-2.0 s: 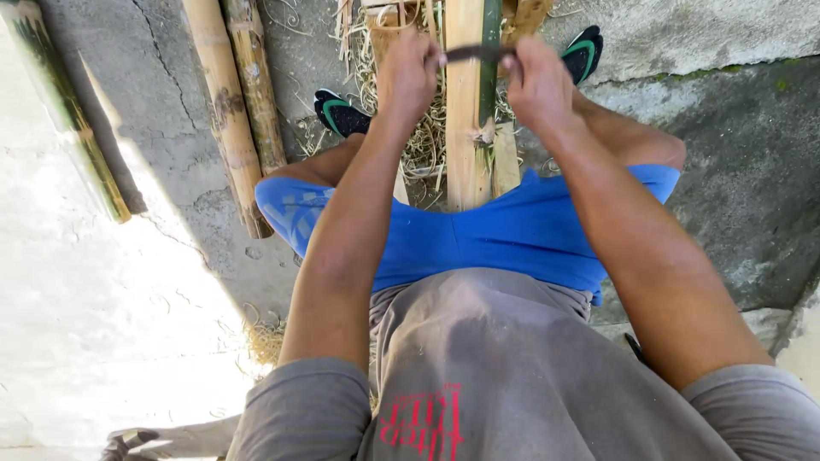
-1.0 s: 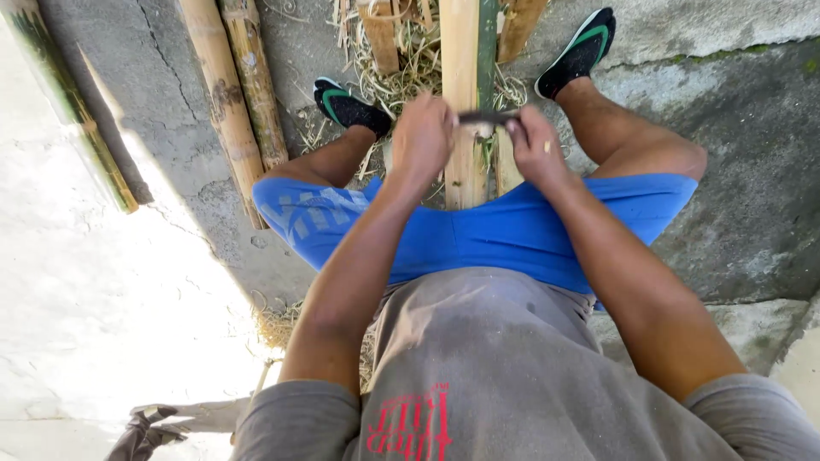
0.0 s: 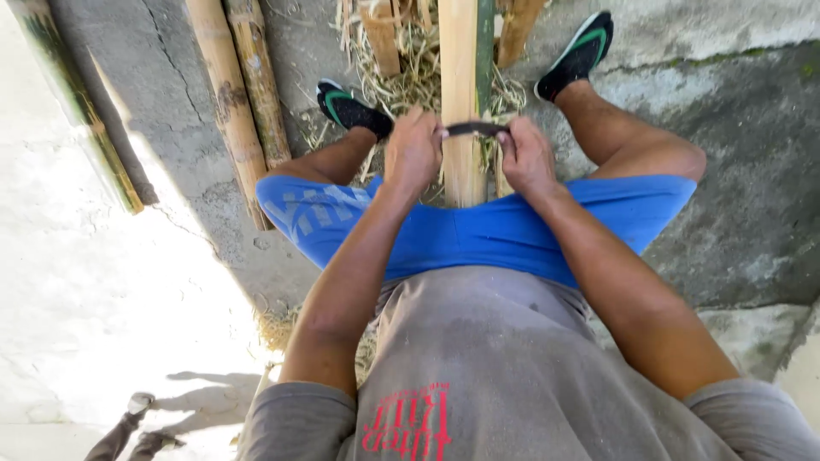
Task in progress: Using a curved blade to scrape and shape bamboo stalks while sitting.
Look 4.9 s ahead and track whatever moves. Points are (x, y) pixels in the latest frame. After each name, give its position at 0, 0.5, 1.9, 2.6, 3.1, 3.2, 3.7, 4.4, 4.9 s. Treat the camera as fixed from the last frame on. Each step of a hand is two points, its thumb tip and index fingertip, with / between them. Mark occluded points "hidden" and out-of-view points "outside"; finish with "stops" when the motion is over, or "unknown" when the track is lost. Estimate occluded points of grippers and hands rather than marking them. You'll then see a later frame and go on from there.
curved sickle blade: (477, 128) (477, 172) (480, 128) (481, 120) (481, 156) (479, 139) (478, 137) (478, 189) (479, 150)
left hand: (445, 131)/(438, 134) (441, 158)/(437, 161) (453, 128)/(444, 126) (453, 128)/(444, 127) (450, 145)/(440, 143) (449, 142)/(440, 141) (444, 141)/(440, 136) (450, 189)/(440, 187) (450, 155)/(438, 155)
right hand: (501, 133)/(510, 134) (501, 156)/(507, 156) (500, 131)/(506, 135) (498, 131)/(504, 135) (500, 146)/(504, 148) (498, 143)/(503, 146) (498, 142)/(505, 145) (497, 185)/(499, 187) (502, 151)/(507, 153)

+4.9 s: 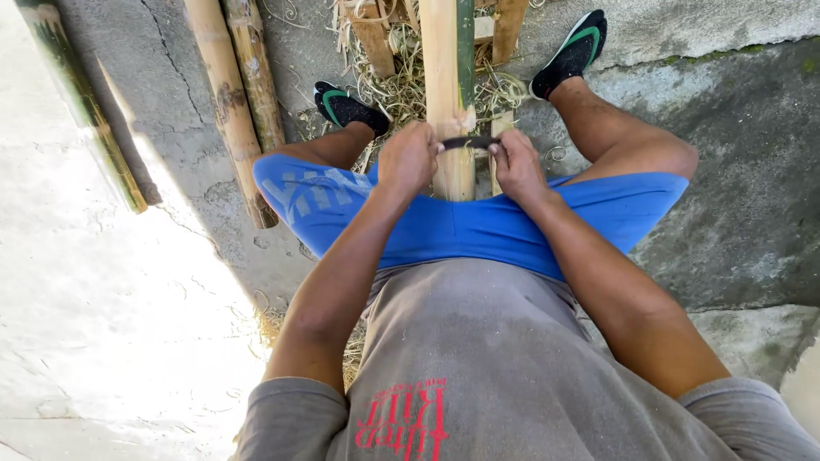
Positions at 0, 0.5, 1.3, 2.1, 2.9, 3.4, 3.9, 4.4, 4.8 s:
curved sickle blade: (470, 142) (467, 178) hidden (476, 95) outside outside (469, 44) (478, 27) outside
left hand: (441, 147)/(428, 147) (436, 184)/(426, 185) outside (444, 102)/(438, 103) outside outside (433, 51)/(429, 51) (441, 41)/(438, 39) outside
right hand: (494, 144)/(499, 145) (488, 177)/(493, 176) outside (505, 98)/(515, 100) unknown

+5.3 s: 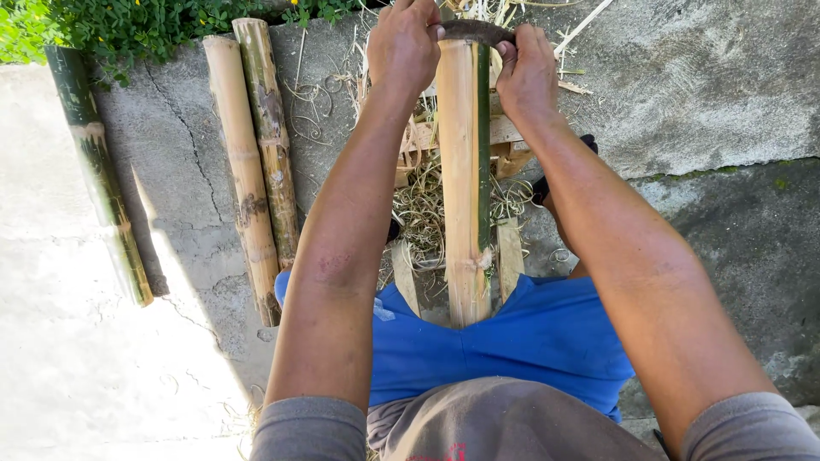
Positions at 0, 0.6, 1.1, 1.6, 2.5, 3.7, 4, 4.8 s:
curved sickle blade: (477, 29) (476, 70) (478, 257) (483, 132) (477, 206) (580, 178) (569, 170) (504, 98)
half-peeled green bamboo stalk: (465, 179) (465, 179) (465, 179) (465, 179) (465, 179) (468, 196) (471, 186) (484, 182)
left hand: (441, 25)/(431, 28) (441, 67)/(432, 69) (446, 263)/(445, 262) (446, 140)/(441, 143) (442, 211)/(439, 213) (491, 260)/(455, 229) (485, 262)/(473, 222) (467, 102)/(459, 108)
right hand: (504, 41)/(508, 51) (503, 80)/(511, 87) (505, 261)/(512, 258) (510, 136)/(520, 141) (503, 214)/(513, 212) (588, 205)/(574, 215) (578, 202)/(567, 211) (532, 106)/(543, 109)

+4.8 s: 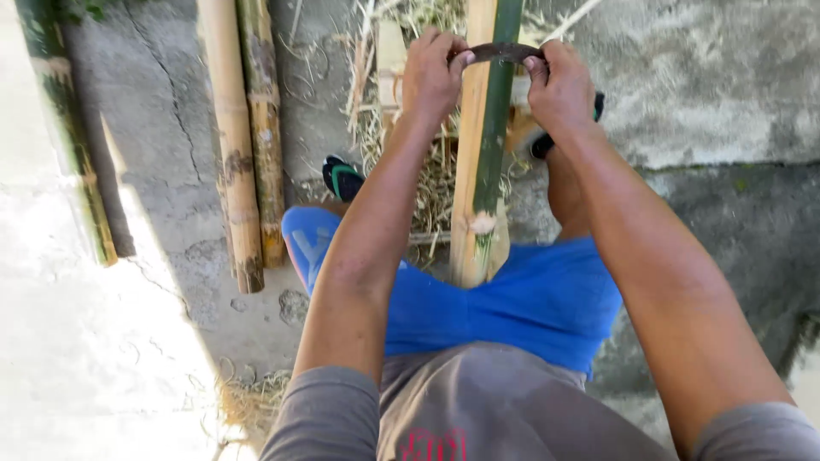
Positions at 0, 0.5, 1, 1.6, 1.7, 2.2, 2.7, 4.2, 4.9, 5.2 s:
curved sickle blade: (505, 53) (496, 4) (489, 130) (486, 147) (491, 82) (492, 89) (492, 96) (489, 93) (491, 13) outside
left hand: (469, 55)/(460, 62) outside/(443, 8) (456, 127)/(447, 135) (450, 145)/(446, 150) (452, 88)/(450, 94) (441, 7)/(439, 17) (454, 83)/(453, 87) (439, 79)/(444, 88) outside (430, 5)/(441, 8)
right hand: (531, 60)/(540, 65) (521, 5)/(523, 3) (514, 139)/(526, 145) (511, 149)/(520, 151) (515, 92)/(526, 97) outside (517, 103)/(532, 111) (541, 69)/(538, 70) outside outside

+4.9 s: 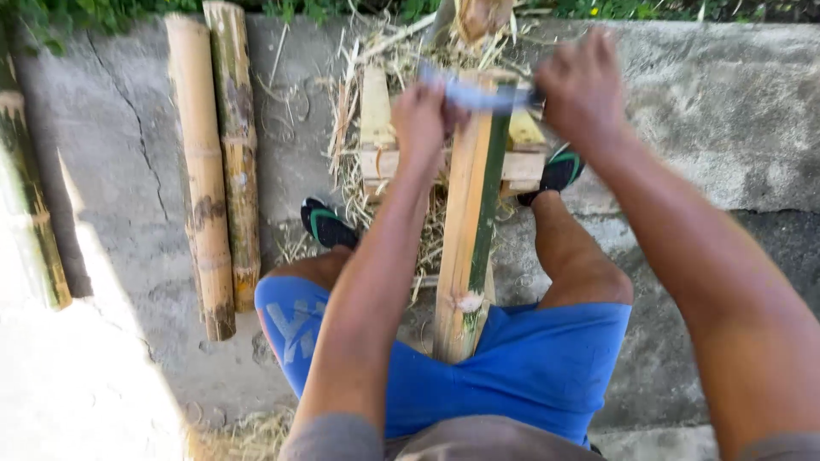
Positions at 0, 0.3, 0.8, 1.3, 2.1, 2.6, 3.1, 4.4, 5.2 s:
curved sickle blade: (493, 99) (495, 48) (504, 92) (509, 87) (495, 131) (497, 109) (521, 67) (497, 143) (487, 128)
half-peeled green bamboo stalk: (470, 215) (470, 215) (482, 217) (485, 213) (487, 213) (491, 209) (495, 206) (490, 214) (478, 214)
left hand: (436, 79)/(446, 79) (433, 91)/(443, 94) (504, 240)/(444, 209) (505, 242)/(444, 210) (508, 242)/(447, 210) (509, 241)/(447, 208) (510, 241)/(449, 209) (509, 245)/(447, 210) (501, 249)/(449, 214)
right hand: (553, 84)/(552, 85) (565, 44)/(558, 41) (557, 90)/(561, 90) (554, 75)/(566, 84) (550, 94)/(556, 98) (558, 79)/(566, 88) (585, 66)/(592, 77) (556, 112)/(557, 117) (548, 97)/(550, 108)

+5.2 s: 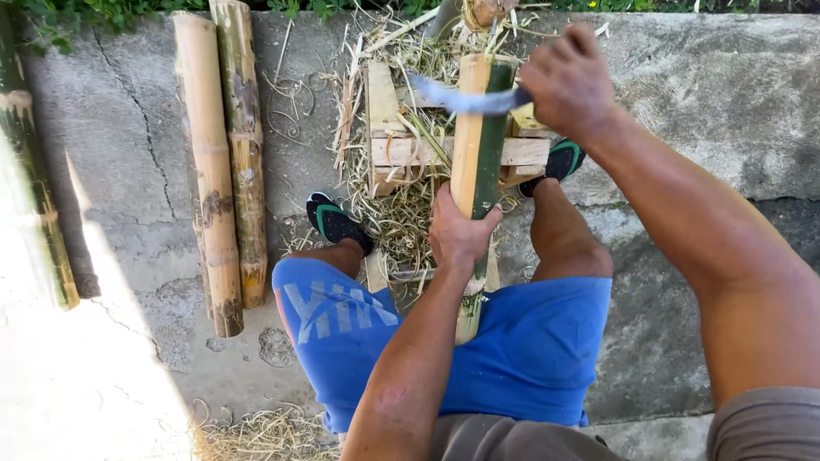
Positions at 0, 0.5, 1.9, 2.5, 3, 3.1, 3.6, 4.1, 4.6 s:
curved sickle blade: (482, 102) (496, 95) (478, 112) (488, 114) (496, 107) (529, 53) (507, 83) (508, 80) (507, 95)
right hand: (536, 71)/(539, 81) (551, 70)/(559, 79) (535, 94)/(537, 94) (552, 71)/(556, 81) (555, 66)/(562, 76) (569, 53)/(576, 64) (566, 56)/(573, 68) (565, 57)/(577, 65) (573, 58)/(584, 72)

